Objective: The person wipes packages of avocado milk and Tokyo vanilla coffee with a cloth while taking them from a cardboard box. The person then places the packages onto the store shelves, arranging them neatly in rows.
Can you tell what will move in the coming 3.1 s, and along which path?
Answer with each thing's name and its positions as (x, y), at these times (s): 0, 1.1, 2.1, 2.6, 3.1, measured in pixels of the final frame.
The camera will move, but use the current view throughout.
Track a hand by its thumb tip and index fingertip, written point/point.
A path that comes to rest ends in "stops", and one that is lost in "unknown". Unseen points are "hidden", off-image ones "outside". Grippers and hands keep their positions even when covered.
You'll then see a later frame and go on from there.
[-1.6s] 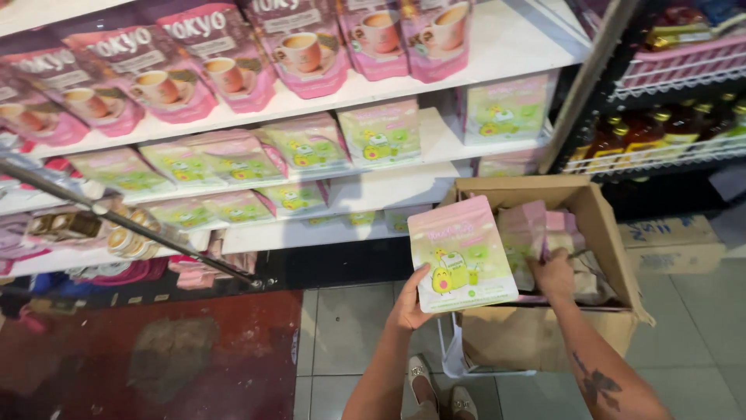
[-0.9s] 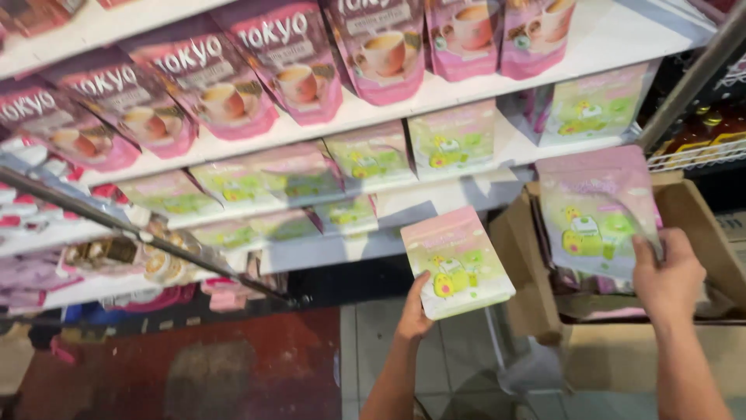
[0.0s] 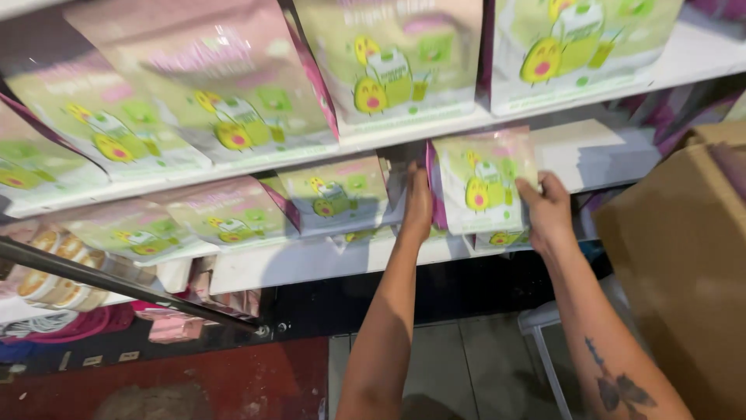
pink-green avocado milk pouch: (485, 182) (460, 120) (419, 116) stops
pink-green avocado milk pouch: hidden hidden outside outside (550, 234)
left hand: (421, 169)/(428, 158) (491, 191)/(456, 159) outside outside (518, 236)/(477, 177)
right hand: (519, 184)/(520, 185) (479, 169)/(523, 117) outside unknown

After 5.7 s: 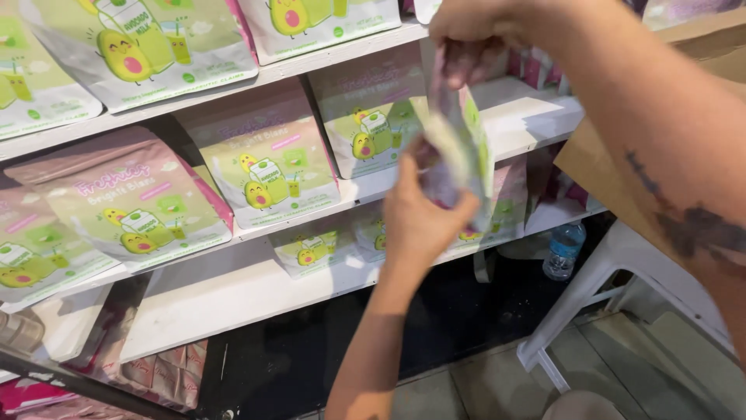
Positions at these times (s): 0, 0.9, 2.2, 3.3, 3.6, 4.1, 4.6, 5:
pink-green avocado milk pouch: (457, 140) (364, 130) (376, 153) stops
pink-green avocado milk pouch: hidden hidden hidden outside outside outside (717, 2) outside
left hand: (470, 186)/(420, 129) (377, 163)/(337, 140) outside/(633, 93) outside outside outside outside/(668, 44) outside/(656, 51)

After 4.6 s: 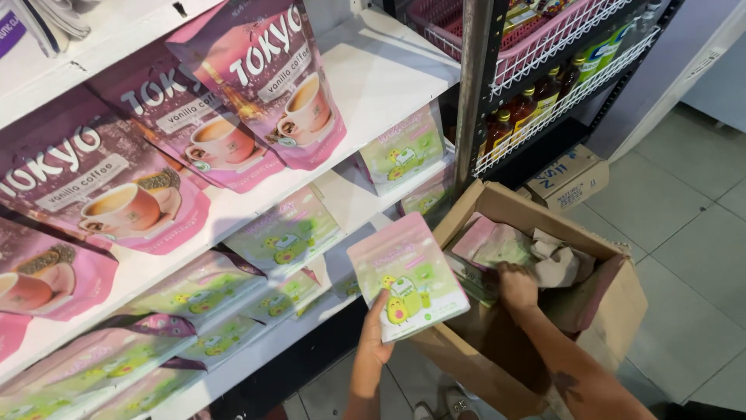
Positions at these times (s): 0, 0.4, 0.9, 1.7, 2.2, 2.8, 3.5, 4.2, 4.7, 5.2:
pink-green avocado milk pouch: (407, 278) (418, 264) (457, 327) (430, 344) (408, 344) hidden hidden hidden hidden hidden
pink-green avocado milk pouch: (476, 278) (535, 230) (446, 277) (419, 291) (390, 298) hidden hidden hidden hidden hidden
pink-green avocado milk pouch: (495, 243) (495, 243) (495, 243) (480, 250) (486, 262) (422, 264) (353, 371) (357, 266) (347, 225) (327, 243)
left hand: (385, 294)/(395, 288) (396, 278)/(397, 275) (399, 281)/(424, 285) (383, 304)/(400, 297) (360, 318)/(375, 306) (374, 304)/(384, 295) (304, 377)/(319, 372) (316, 266)/(320, 257) (302, 225)/(311, 213) (305, 266)/(299, 245)
right hand: (503, 273)/(503, 263) (579, 233)/(566, 233) (480, 269)/(472, 262) (489, 262)/(483, 267) (491, 279)/(496, 282) (411, 336)/(403, 319) (346, 396)/(362, 360) (353, 310)/(372, 279) (353, 267)/(372, 250) (346, 254)/(358, 243)

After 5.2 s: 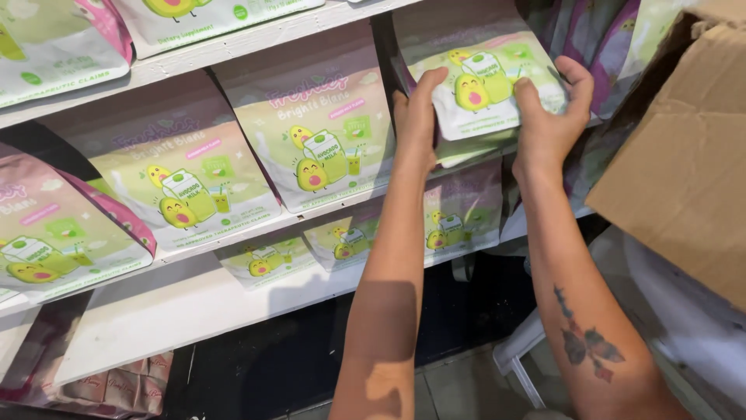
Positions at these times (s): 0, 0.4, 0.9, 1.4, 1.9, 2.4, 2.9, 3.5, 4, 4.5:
pink-green avocado milk pouch: (480, 76) (468, 58) (459, 49) (447, 51) (467, 52) (478, 70) (478, 70) hidden hidden hidden
pink-green avocado milk pouch: hidden hidden hidden hidden hidden hidden outside outside outside (559, 125)
left hand: (444, 70)/(423, 79) (440, 63)/(430, 63) (452, 73)/(409, 74) (435, 110)/(411, 104) (456, 87)/(431, 47) (594, 26)/outside outside unknown
right hand: (525, 83)/(561, 61) (497, 80)/(542, 50) (455, 109)/(518, 45) (453, 108)/(500, 78) (488, 97)/(513, 60) outside outside unknown

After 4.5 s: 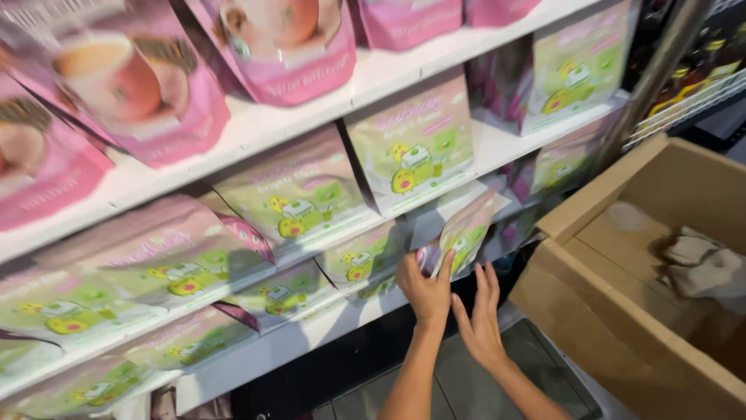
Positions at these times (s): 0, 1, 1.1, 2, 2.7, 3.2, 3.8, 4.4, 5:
pink-green avocado milk pouch: (464, 233) (455, 181) (463, 187) (446, 193) stops
pink-green avocado milk pouch: (163, 257) (163, 257) (163, 257) (186, 279) (217, 347) (256, 323) (284, 319) stops
pink-green avocado milk pouch: hidden hidden hidden hidden (212, 209) (212, 204) (199, 221) (205, 215) (205, 214)
pink-green avocado milk pouch: hidden hidden hidden hidden hidden hidden (215, 188) (233, 164) (204, 193)
left hand: (454, 253)/(425, 256) (460, 213)/(430, 198) (463, 227)/(436, 210) (193, 293)/(160, 297) (173, 313)/(202, 288) (206, 279)/(185, 262) (238, 271)/(195, 259) (264, 250)/(189, 253) (261, 253)/(195, 247)
right hand: (458, 296)/(485, 264) (455, 204)/(458, 183) (460, 209)/(469, 187) (260, 267)/(261, 252) (285, 220)/(277, 206) (269, 225)/(274, 189) (243, 250)/(253, 243) (247, 204)/(266, 159) (245, 215)/(247, 200)

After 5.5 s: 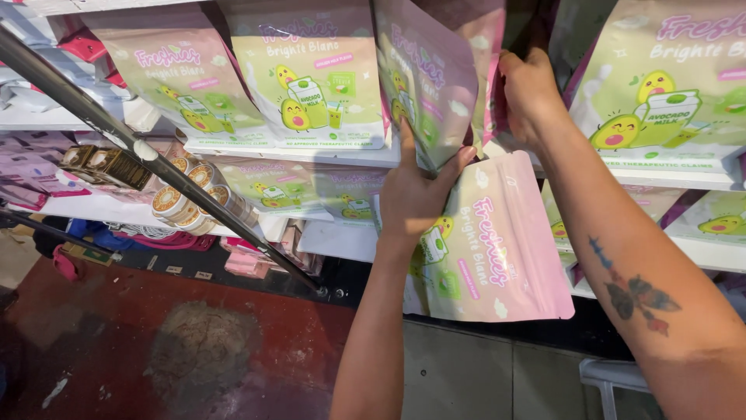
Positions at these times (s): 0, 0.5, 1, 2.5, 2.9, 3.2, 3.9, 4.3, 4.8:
pink-green avocado milk pouch: (487, 243) (491, 239) (489, 240) (477, 244) (474, 244) (473, 244) (476, 246) (480, 245) (466, 257)
pink-green avocado milk pouch: (427, 84) (433, 86) (431, 90) (424, 93) (411, 94) (412, 92) (431, 90) (432, 88) (426, 111)
pink-green avocado milk pouch: (480, 52) (496, 35) (496, 37) (478, 44) (463, 48) (469, 46) (489, 40) (494, 39) (470, 68)
left hand: (471, 156)/(396, 115) (474, 155)/(399, 114) (471, 158)/(398, 120) (462, 158)/(392, 119) (452, 162)/(389, 124) (453, 162)/(388, 124) (461, 160)/(392, 116) (462, 159)/(391, 119) (458, 168)/(402, 131)
right hand: (503, 48)/(501, 47) (491, 56)/(500, 59) (463, 75)/(491, 61) (462, 59)/(466, 67) (469, 64)/(480, 60) (471, 67)/(471, 76) (461, 41)/(449, 50) (470, 37)/(452, 48) (512, 35)/(472, 54)

